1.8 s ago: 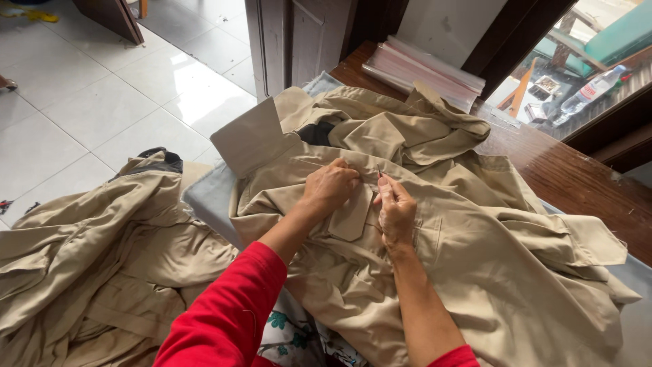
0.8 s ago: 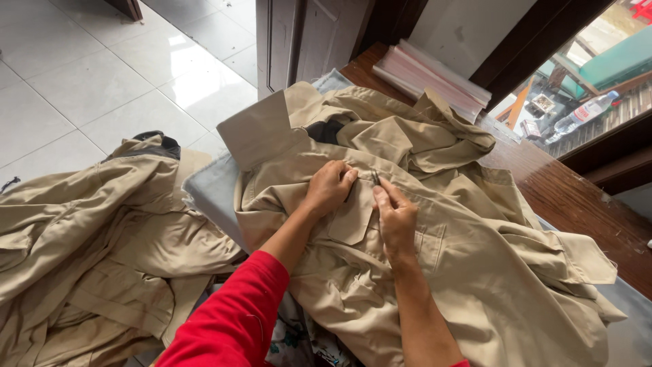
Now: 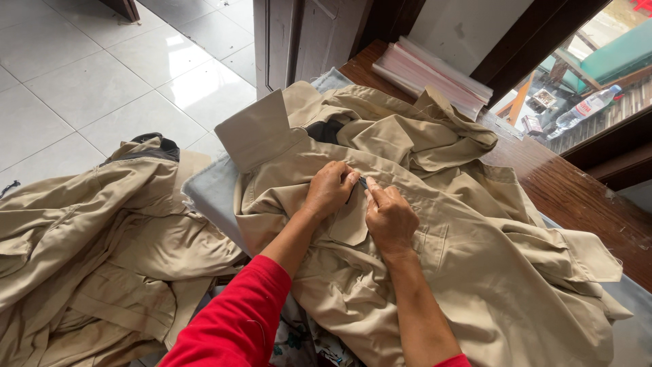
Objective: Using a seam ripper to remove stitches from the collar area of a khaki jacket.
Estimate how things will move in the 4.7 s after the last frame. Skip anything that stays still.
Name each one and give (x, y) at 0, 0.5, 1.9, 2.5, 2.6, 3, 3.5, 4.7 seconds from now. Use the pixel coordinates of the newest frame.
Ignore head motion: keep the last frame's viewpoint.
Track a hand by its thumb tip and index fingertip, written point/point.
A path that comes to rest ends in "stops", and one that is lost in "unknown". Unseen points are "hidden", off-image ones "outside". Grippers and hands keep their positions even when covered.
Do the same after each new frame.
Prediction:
small black thread snips: (365, 186) (364, 187) (365, 188) (364, 195) (362, 201) (353, 202) (377, 191) (420, 194)
left hand: (357, 179)/(354, 181) (356, 178)/(353, 179) (345, 192)/(343, 190) (346, 185)/(348, 192) (347, 184)/(348, 193) (348, 187)/(348, 196) (353, 264)/(351, 265) (378, 165)/(375, 165)
right hand: (370, 197)/(369, 185) (368, 200)/(369, 188) (368, 200)/(368, 190) (367, 208)/(366, 194) (366, 213)/(363, 200) (361, 216)/(357, 207) (379, 204)/(377, 192) (411, 197)/(405, 189)

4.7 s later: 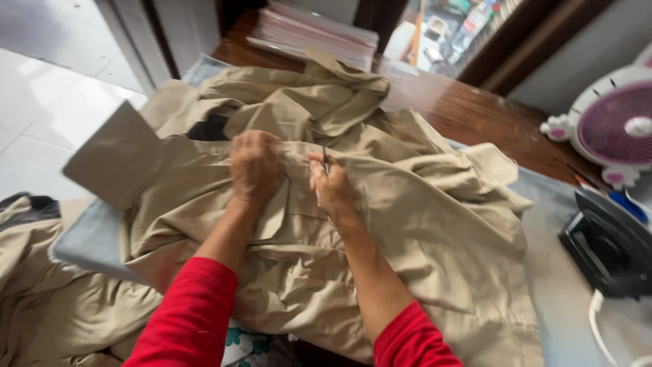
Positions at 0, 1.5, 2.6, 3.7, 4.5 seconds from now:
khaki jacket: (351, 183) (329, 205) (340, 227) (327, 216) (354, 216)
small black thread snips: (325, 161) (535, 321) (555, 360) (543, 326) (518, 362)
left hand: (274, 146)/(272, 147) (211, 171)/(218, 152) (209, 208)/(220, 180) (284, 258)/(302, 244) (497, 361)/(499, 341)
right hand: (316, 167)/(310, 161) (532, 336)/(526, 333) outside/(517, 351) (525, 331)/(521, 317) (501, 357)/(511, 345)

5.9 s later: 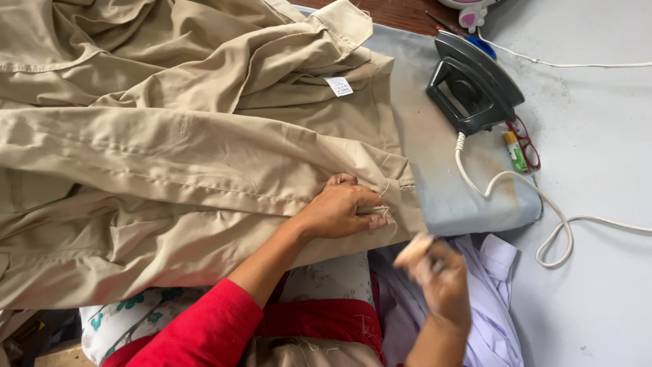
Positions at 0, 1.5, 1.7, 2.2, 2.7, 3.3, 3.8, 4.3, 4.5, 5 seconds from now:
small black thread snips: (436, 265) (397, 235) (395, 237) (409, 242) (428, 251) (425, 204) (404, 186) (435, 197) (400, 173) (432, 217)
left hand: (387, 230)/(377, 225) (376, 242)/(385, 229) (374, 243)/(382, 232) (382, 241)/(382, 226) (379, 239)/(381, 209) (383, 226)/(382, 207) (321, 141)/(321, 146) stops
right hand: (412, 264)/(402, 272) (390, 248)/(395, 233) (388, 246)/(391, 238) (391, 246)/(398, 235) (403, 241)/(399, 252) (409, 210)/(407, 205) (402, 198)/(403, 190) (409, 204)/(407, 206) (379, 183)/(381, 184) (408, 225)/(407, 231)

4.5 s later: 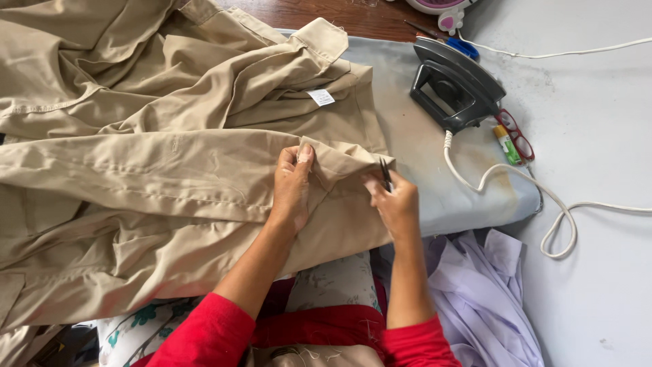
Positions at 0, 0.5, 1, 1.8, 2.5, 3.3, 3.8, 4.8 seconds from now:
khaki jacket: (173, 153) (174, 156) (177, 153) (213, 143) (212, 146) (211, 144) (200, 146) (144, 162)
small black thread snips: (386, 174) (418, 214) (426, 181) (434, 186) (408, 198) (415, 196) (400, 146) (384, 167)
left hand: (307, 151)/(308, 157) (309, 150)/(309, 156) (327, 146)/(318, 148) (398, 200)/(400, 187) (394, 184)/(393, 185) (398, 181)/(393, 181) (378, 201)/(380, 196) (341, 174)/(324, 137)
right hand: (366, 186)/(369, 187) (396, 224)/(396, 230) (410, 187)/(407, 189) (414, 193)/(412, 195) (404, 209)/(406, 194) (416, 206)/(415, 194) (386, 147)/(387, 145) (377, 176)/(363, 183)

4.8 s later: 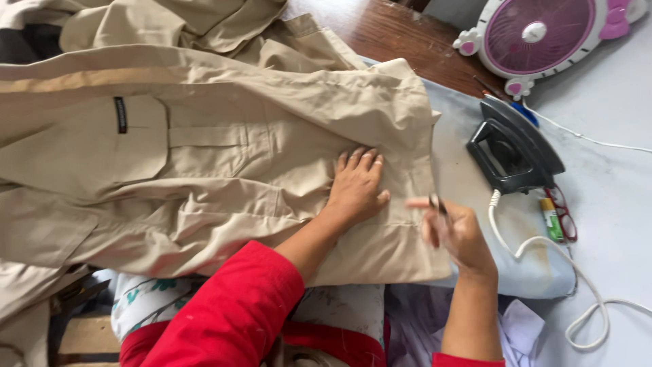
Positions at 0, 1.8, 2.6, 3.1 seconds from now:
khaki jacket: (224, 143) (238, 148) (204, 176) (212, 153)
small black thread snips: (439, 207) (475, 229) (519, 225) (400, 200)
left hand: (388, 202)/(382, 163) (19, 236)/(34, 199) (53, 251)/(59, 225) (130, 187)/(135, 156)
right hand: (431, 213)/(412, 216) (467, 249)/(461, 244) (499, 232)/(490, 221) (403, 213)/(399, 194)

